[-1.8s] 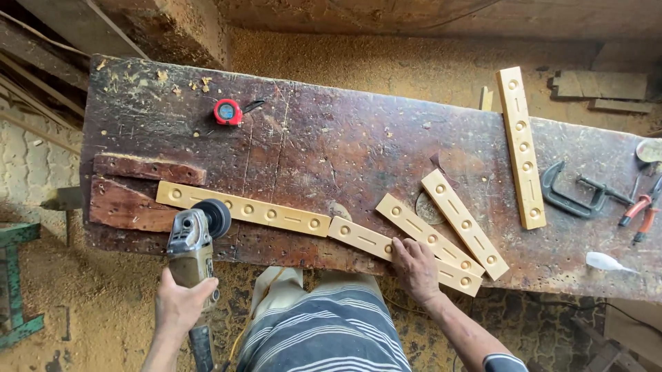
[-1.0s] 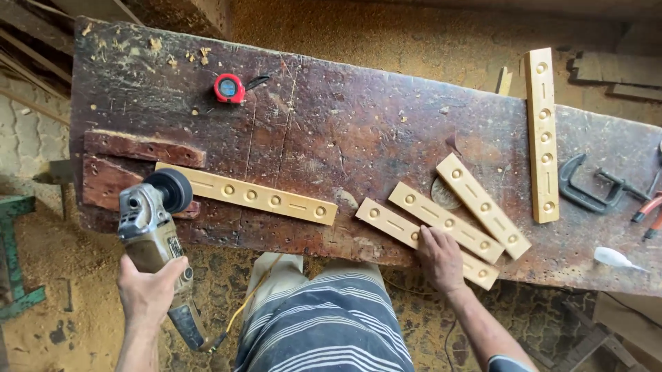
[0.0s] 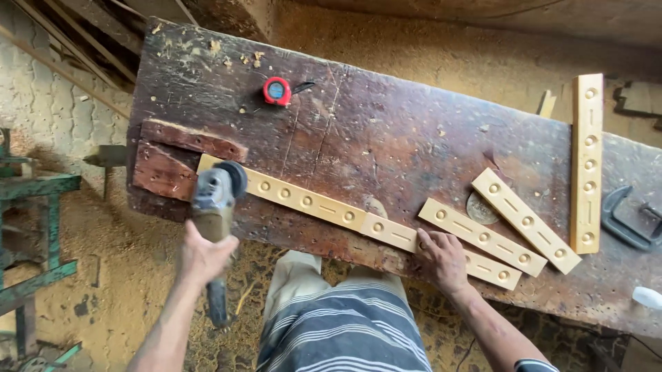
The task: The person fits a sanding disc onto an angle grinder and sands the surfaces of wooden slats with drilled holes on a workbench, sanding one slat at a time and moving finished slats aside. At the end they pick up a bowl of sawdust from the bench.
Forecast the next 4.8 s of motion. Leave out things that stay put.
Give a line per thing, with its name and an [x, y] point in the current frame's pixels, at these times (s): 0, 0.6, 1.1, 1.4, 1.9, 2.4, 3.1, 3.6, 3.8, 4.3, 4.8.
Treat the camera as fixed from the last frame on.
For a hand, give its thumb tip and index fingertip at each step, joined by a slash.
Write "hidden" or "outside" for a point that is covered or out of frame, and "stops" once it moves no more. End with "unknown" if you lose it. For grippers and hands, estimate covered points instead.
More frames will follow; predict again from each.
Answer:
angle grinder: [213, 215] [317, 249] [179, 211] [206, 223] [176, 216] [298, 252] [195, 222] [247, 235] [292, 248] [322, 253] [313, 254]
left hand: [233, 239]/[207, 228] [308, 281]/[288, 243] [196, 237]/[176, 224] [210, 250]/[185, 226] [196, 245]/[167, 221] [295, 282]/[268, 245] [205, 252]/[188, 235] [255, 262]/[226, 236] [293, 278]/[264, 242] [328, 282]/[301, 244] [316, 282]/[288, 248]
right hand: [422, 257]/[422, 231] [423, 265]/[421, 233] [422, 268]/[424, 239] [419, 270]/[422, 240] [423, 267]/[425, 239] [425, 264]/[425, 236] [421, 265]/[423, 237] [421, 261]/[423, 234] stops

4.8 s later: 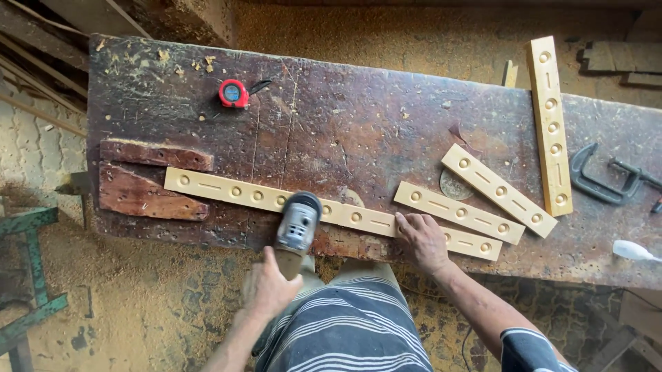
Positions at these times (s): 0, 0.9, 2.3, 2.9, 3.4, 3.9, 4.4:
angle grinder: [293, 248] [168, 226] [246, 247] [290, 249] [207, 247] [135, 228] [205, 234]
left hand: [298, 276]/[266, 245] [179, 255]/[155, 240] [249, 277]/[226, 250] [284, 280]/[257, 251] [215, 275]/[191, 249] [152, 250]/[133, 243] [217, 261]/[185, 243]

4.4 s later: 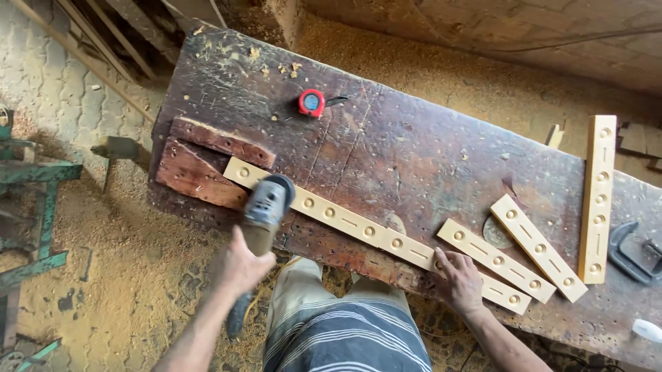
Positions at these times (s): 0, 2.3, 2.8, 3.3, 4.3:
angle grinder: [260, 225] hidden hidden hidden [139, 352]
long wooden slat with holes: [305, 203] [472, 268] [506, 267] stops
long wooden slat with holes: [457, 272] [476, 256] stops
long wooden slat with holes: [599, 199] [599, 199] [604, 179] [511, 178] [300, 193]
right hand: [435, 275]/[439, 249] [490, 306]/[509, 289] [567, 239]/[595, 236] [512, 246]/[527, 234] [352, 233]/[358, 204]

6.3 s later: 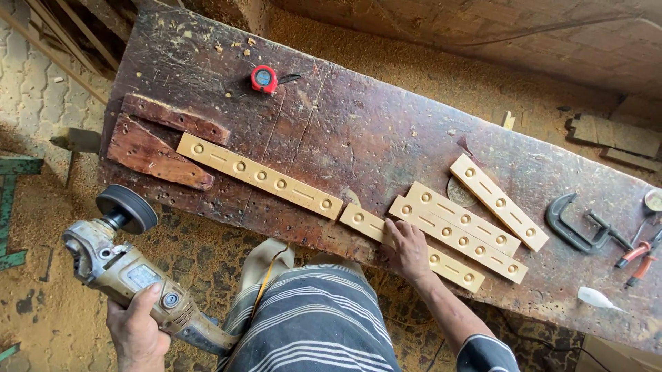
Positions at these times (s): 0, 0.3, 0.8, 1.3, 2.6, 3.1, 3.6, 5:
angle grinder: [145, 283] [149, 275] [139, 278] [249, 216] [388, 190] [456, 224] [444, 230] [444, 230]
left hand: [152, 288]/[136, 271] [158, 283]/[144, 265] [163, 285]/[149, 262] [297, 236]/[286, 199] [324, 293]/[313, 280] unknown
right hand: [386, 249]/[387, 219] [383, 248]/[384, 218] [374, 249]/[378, 217] [300, 308]/[303, 258] [389, 240]/[399, 236] [405, 278]/[416, 255] [541, 312]/[548, 306] outside

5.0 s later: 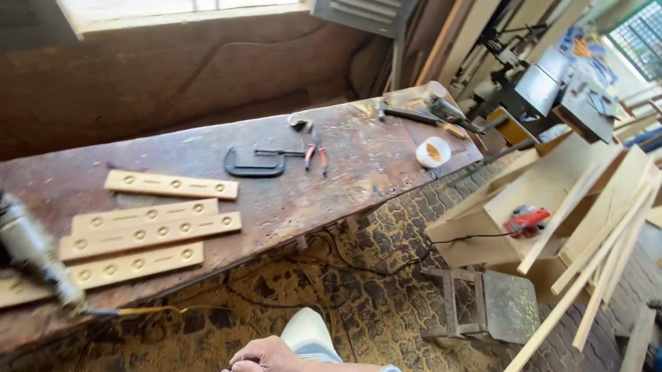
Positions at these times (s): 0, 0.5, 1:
white bowl of sawdust: [432, 153] [432, 153] [381, 179]
right hand: [240, 367]/[237, 365] [384, 200]/[390, 190] [364, 197]/[367, 198]

